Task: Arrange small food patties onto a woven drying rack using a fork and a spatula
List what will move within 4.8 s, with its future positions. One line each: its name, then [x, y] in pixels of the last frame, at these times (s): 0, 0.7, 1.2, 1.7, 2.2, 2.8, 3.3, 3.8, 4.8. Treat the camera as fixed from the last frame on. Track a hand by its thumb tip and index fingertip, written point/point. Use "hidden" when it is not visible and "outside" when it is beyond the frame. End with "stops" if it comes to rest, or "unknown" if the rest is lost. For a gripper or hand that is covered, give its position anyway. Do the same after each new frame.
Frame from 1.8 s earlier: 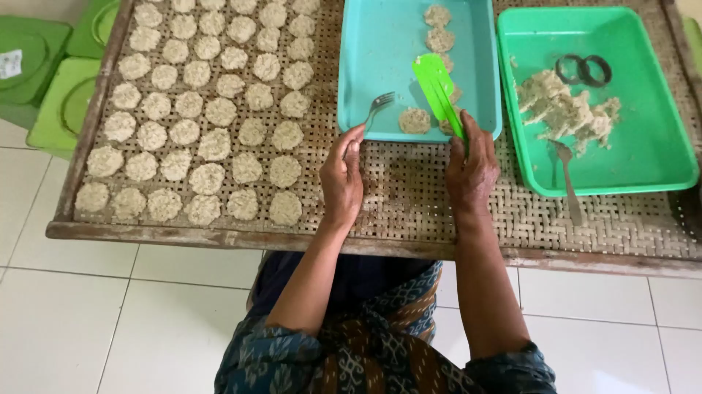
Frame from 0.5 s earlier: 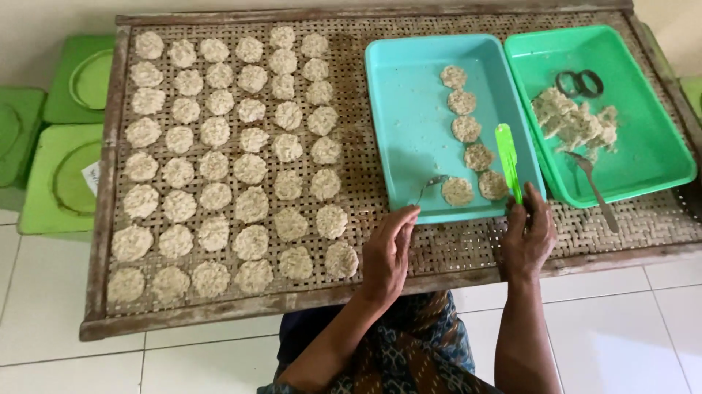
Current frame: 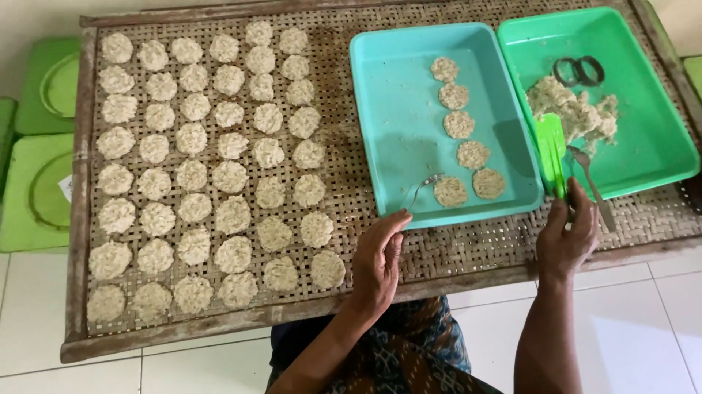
green plastic spatula: [555, 159] [554, 175] [521, 181] [508, 163] [497, 181] [502, 209] [416, 272] [414, 285] [416, 288]
metal fork: [417, 192] [419, 186] [417, 188] [418, 181] [416, 183] [321, 213] [319, 282] [342, 310] [351, 309]
round beige patty: [450, 192] [450, 192] [450, 192] [450, 192] [451, 186] [425, 219] [363, 286] [363, 289] [372, 288]
left hand: [404, 235]/[408, 218] [406, 229]/[411, 212] [410, 225]/[414, 210] [406, 223]/[413, 209] [403, 223]/[409, 210] [287, 267]/[303, 235] [297, 315]/[309, 290] [325, 349]/[336, 331] [346, 353]/[348, 332]
right hand: [562, 204]/[572, 181] [580, 207]/[582, 189] [578, 182]/[550, 168] [553, 142]/[532, 139] [522, 164]/[517, 168] [540, 217]/[525, 196] [441, 271]/[431, 259] [437, 291]/[429, 273] [443, 295]/[434, 278]

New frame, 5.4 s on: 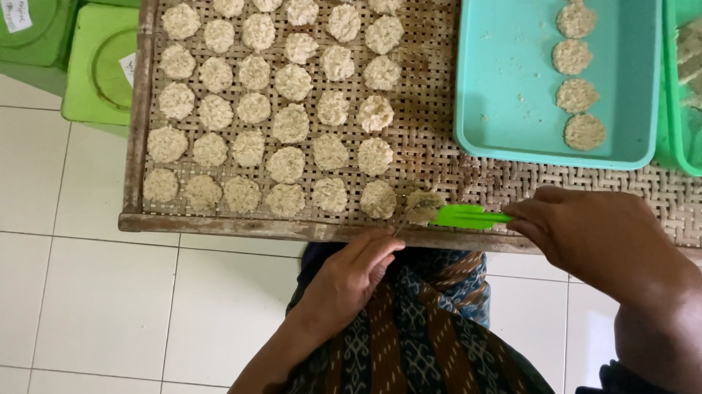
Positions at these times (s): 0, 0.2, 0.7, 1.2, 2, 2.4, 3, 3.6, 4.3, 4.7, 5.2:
green plastic spatula: [478, 217] [488, 207] [482, 211] [491, 215] [482, 209] [458, 200] [465, 197] [440, 192] [454, 205] [446, 222] [468, 216]
metal fork: [404, 220] [394, 212] [389, 211] [408, 224] [373, 208] [363, 205] [350, 204] [336, 202] [332, 202] [336, 201] [354, 199]
left hand: [391, 258]/[398, 243] [368, 248]/[378, 235] [367, 247]/[375, 232] [391, 256]/[398, 242] [348, 240]/[355, 226] [340, 238]/[350, 223] [327, 238]/[337, 222] [313, 239]/[325, 222] [305, 239]/[319, 223] [309, 239]/[323, 222] [326, 235]/[338, 218]
right hand: [515, 229]/[508, 208] [538, 226]/[528, 199] [522, 232]/[515, 211] [536, 246]/[526, 222] [526, 238]/[513, 217] [502, 222]/[487, 202] [513, 220]/[498, 203] [489, 207]/[475, 193] [503, 226]/[489, 210] [488, 246]/[473, 225] [521, 244]/[505, 220]

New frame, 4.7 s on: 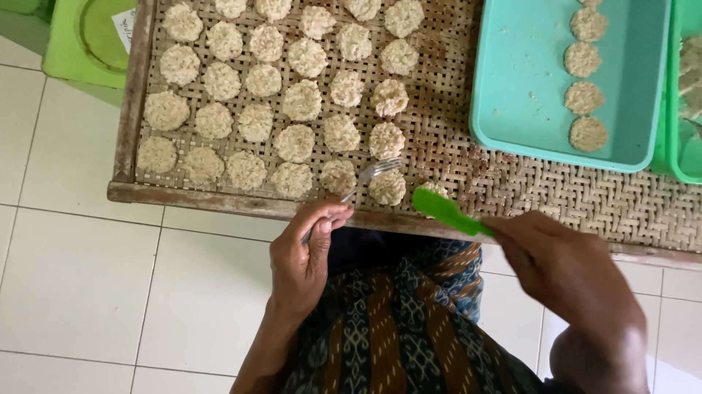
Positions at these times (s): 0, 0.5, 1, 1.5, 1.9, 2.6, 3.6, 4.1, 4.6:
green plastic spatula: [458, 217] [480, 213] [667, 155] [627, 9] outside outside outside outside outside
metal fork: [358, 186] [374, 186] [476, 126] outside [531, 2] [528, 13] [532, 9] stops
left hand: [329, 222]/[341, 207] [345, 220]/[356, 204] [441, 158]/[453, 143] [526, 11]/[531, 1] [516, 21]/[525, 9] [521, 26]/[524, 22] [526, 22]/[526, 18] [524, 22]/[524, 17] [529, 20]/[528, 16]
right hand: [499, 242]/[485, 221] [530, 242]/[516, 218] [664, 210]/[701, 167] [664, 18]/[657, 14] outside outside outside outside outside

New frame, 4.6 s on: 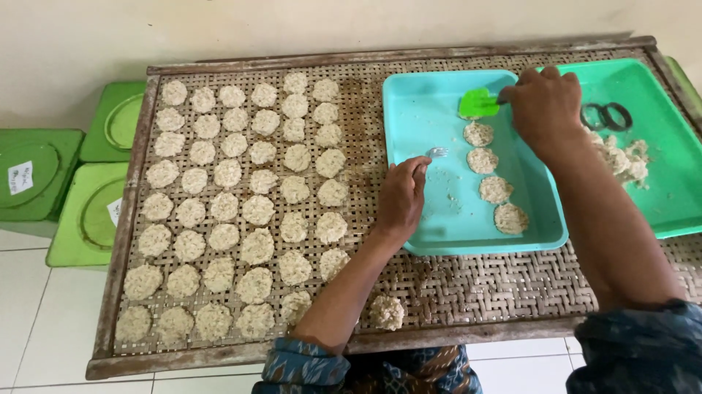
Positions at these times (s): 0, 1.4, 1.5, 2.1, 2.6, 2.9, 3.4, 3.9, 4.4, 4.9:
green plastic spatula: [489, 102] [524, 94] [524, 99] [507, 107] [514, 112] [505, 117] [479, 115] [473, 111] [477, 101] [492, 180]
metal fork: [427, 156] [425, 157] [426, 156] [424, 157] [426, 156] [425, 157] [424, 159] [418, 167] [418, 169] [309, 190]
light blue plastic tray: [471, 160] [471, 160] [471, 160] [471, 160] [471, 160] [471, 160] [466, 158] [465, 150] [467, 148] [437, 174]
round beige patty: [468, 111] [468, 111] [468, 111] [468, 111] [468, 111] [468, 111] [459, 106] [454, 99] [452, 90] [425, 169]
left hand: [424, 168]/[427, 162] [423, 168]/[427, 162] [424, 168]/[429, 162] [422, 167]/[426, 161] [423, 168]/[426, 160] [423, 168]/[427, 161] [422, 170]/[426, 163] [408, 172]/[420, 167] [411, 172]/[419, 170] [279, 218]/[297, 199]
right hand: [520, 100]/[507, 96] [552, 104]/[547, 95] [551, 113]/[553, 102] [542, 114]/[525, 108] [553, 113]/[541, 107] [541, 119]/[527, 115] [504, 126]/[494, 117] [495, 128]/[489, 115] [502, 116]/[493, 108] [532, 203]/[523, 187]

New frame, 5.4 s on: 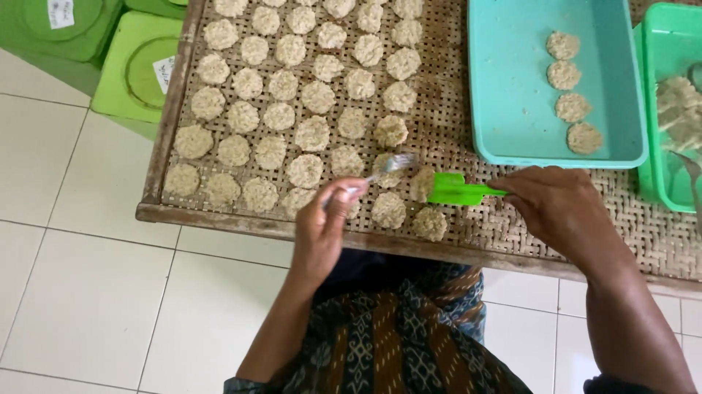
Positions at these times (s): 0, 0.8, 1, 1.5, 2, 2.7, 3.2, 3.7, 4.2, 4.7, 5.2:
green plastic spatula: [467, 190] [465, 189] [464, 188] [473, 195] [483, 189] [486, 193] [478, 199] [468, 203] [466, 208] [463, 194] [454, 200]
metal fork: [373, 176] [395, 188] [399, 188] [402, 198] [392, 188] [383, 191] [381, 192] [380, 192] [377, 195] [387, 202] [369, 190]
left hand: [336, 193]/[355, 183] [378, 208]/[387, 198] [378, 211]/[390, 200] [391, 218]/[398, 209] [367, 213]/[376, 198] [361, 215]/[369, 201] [362, 213]/[371, 202] [359, 214]/[367, 201] [358, 216]/[368, 204] [367, 223]/[376, 212] [344, 213]/[355, 200]
right hand: [505, 197]/[493, 183] [506, 192]/[488, 179] [506, 195]/[488, 180] [519, 199]/[500, 187] [524, 216]/[511, 189] [522, 222]/[512, 197] [520, 223]/[508, 205] [521, 225]/[500, 208] [524, 230]/[506, 219] [512, 213]/[498, 201] [507, 214]/[488, 201]

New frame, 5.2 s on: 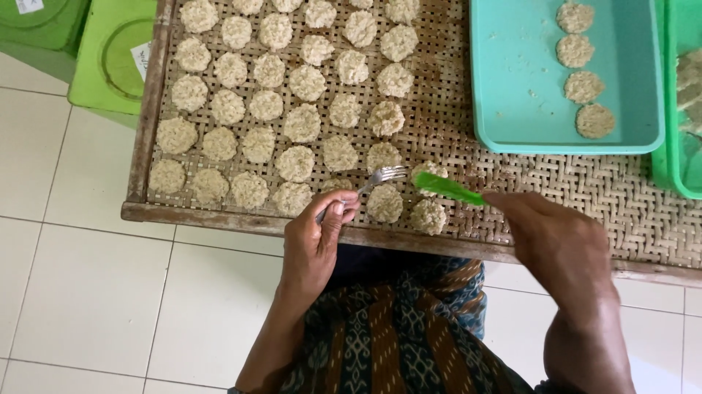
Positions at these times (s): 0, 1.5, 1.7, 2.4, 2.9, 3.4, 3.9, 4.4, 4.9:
green plastic spatula: [455, 190] [470, 191] [470, 195] [481, 188] [569, 143] [630, 22] [612, 17] [585, 24] [584, 17]
metal fork: [367, 184] [373, 187] [373, 187] [373, 186] [391, 161] [426, 137] [416, 132] [408, 138] [540, 95]
light blue plastic tray: [565, 50] [565, 50] [565, 50] [565, 50] [565, 50] [565, 50] [565, 50] [566, 19] outside
left hand: [342, 209]/[353, 195] [351, 212]/[359, 197] [350, 211]/[358, 196] [350, 209]/[361, 197] [365, 194]/[374, 176] [397, 167]/[409, 152] [388, 161]/[399, 149] [384, 166]/[395, 155] [534, 118]/[541, 105]
right hand: [511, 205]/[491, 192] [523, 216]/[510, 203] [527, 219]/[506, 203] [528, 210]/[514, 194] [612, 182]/[609, 155] [693, 29]/[662, 20] [662, 13]/[640, 14] [619, 48]/[597, 34] [620, 42]/[600, 29]

